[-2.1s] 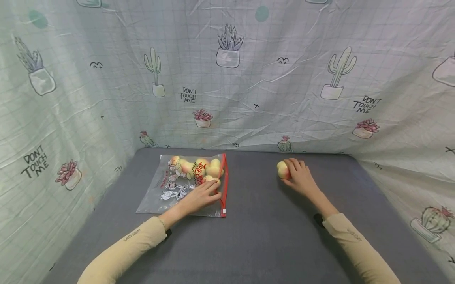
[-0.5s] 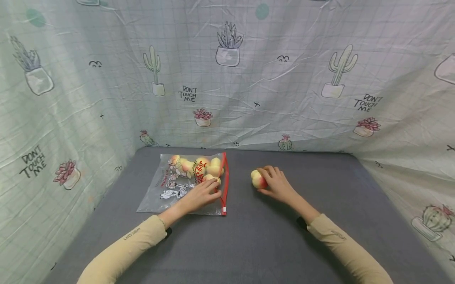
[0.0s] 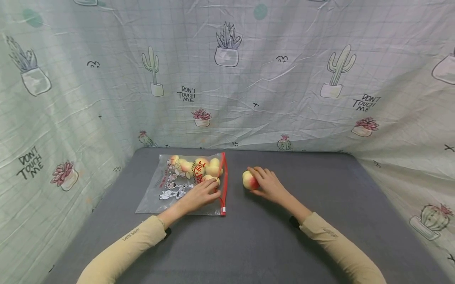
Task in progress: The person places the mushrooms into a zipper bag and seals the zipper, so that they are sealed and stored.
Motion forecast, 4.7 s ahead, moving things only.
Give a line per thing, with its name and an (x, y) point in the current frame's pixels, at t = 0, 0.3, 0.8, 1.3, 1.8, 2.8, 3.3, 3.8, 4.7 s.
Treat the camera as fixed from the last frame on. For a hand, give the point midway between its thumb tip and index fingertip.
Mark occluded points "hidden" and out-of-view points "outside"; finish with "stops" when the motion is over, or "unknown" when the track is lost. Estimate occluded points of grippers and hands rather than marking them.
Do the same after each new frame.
yellow and red peach: (250, 180) (245, 181) (237, 181) (229, 180) (225, 183) (225, 184) (223, 183) stops
right hand: (248, 181) (243, 183) (235, 183) (228, 182) (224, 185) (228, 183) (225, 183) (221, 183) (228, 192)

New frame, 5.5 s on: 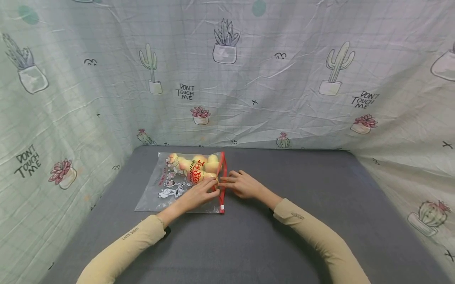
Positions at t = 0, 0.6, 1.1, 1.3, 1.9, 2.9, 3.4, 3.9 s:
left hand: (214, 194) (216, 193) (217, 194) (216, 193) (211, 189) (210, 203) (210, 212) (210, 216)
right hand: (223, 188) (225, 187) (227, 188) (227, 188) (231, 186) (224, 200) (222, 208) (222, 211)

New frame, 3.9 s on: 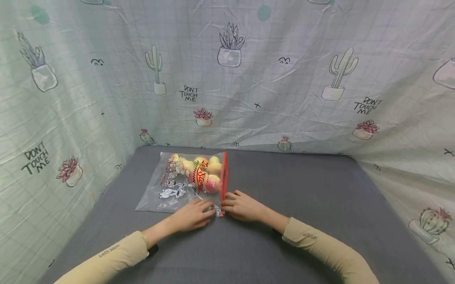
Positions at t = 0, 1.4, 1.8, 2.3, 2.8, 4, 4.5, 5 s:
left hand: (211, 218) (212, 219) (212, 214) (216, 207) (218, 204) (214, 198) stops
right hand: (223, 213) (219, 211) (219, 208) (219, 204) (219, 202) (218, 195) (218, 192) (219, 191)

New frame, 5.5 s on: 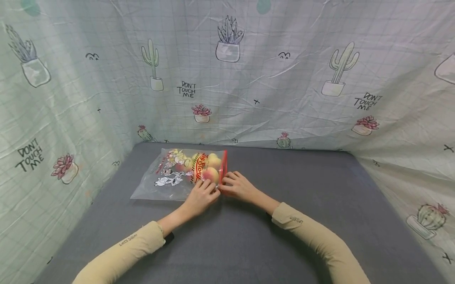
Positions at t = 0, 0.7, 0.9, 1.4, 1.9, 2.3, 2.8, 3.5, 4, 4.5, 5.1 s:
right hand: (218, 191) (218, 193) (218, 193) (219, 191) (221, 187) (221, 184) (220, 181) (220, 177) (220, 176) (221, 174) (222, 172)

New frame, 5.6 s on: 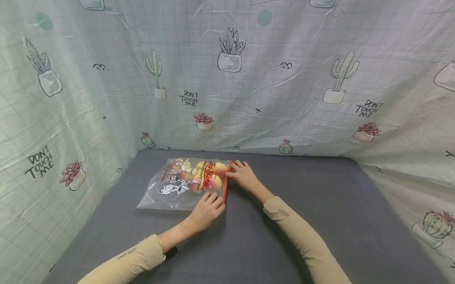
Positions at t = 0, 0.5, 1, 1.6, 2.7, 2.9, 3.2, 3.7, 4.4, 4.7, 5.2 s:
yellow and red peach: (214, 183) (215, 184) (215, 184) (215, 186) (217, 189) (217, 188) (218, 186) (218, 186) (219, 187) stops
left hand: (220, 206) (221, 206) (221, 207) (221, 208) (221, 212) (220, 211) (221, 208) (222, 208) (229, 208) (231, 211) (227, 216)
right hand: (226, 176) (228, 173) (229, 171) (231, 169) (233, 165) (233, 165) (233, 163) (233, 162) (240, 165) (242, 167) (250, 173)

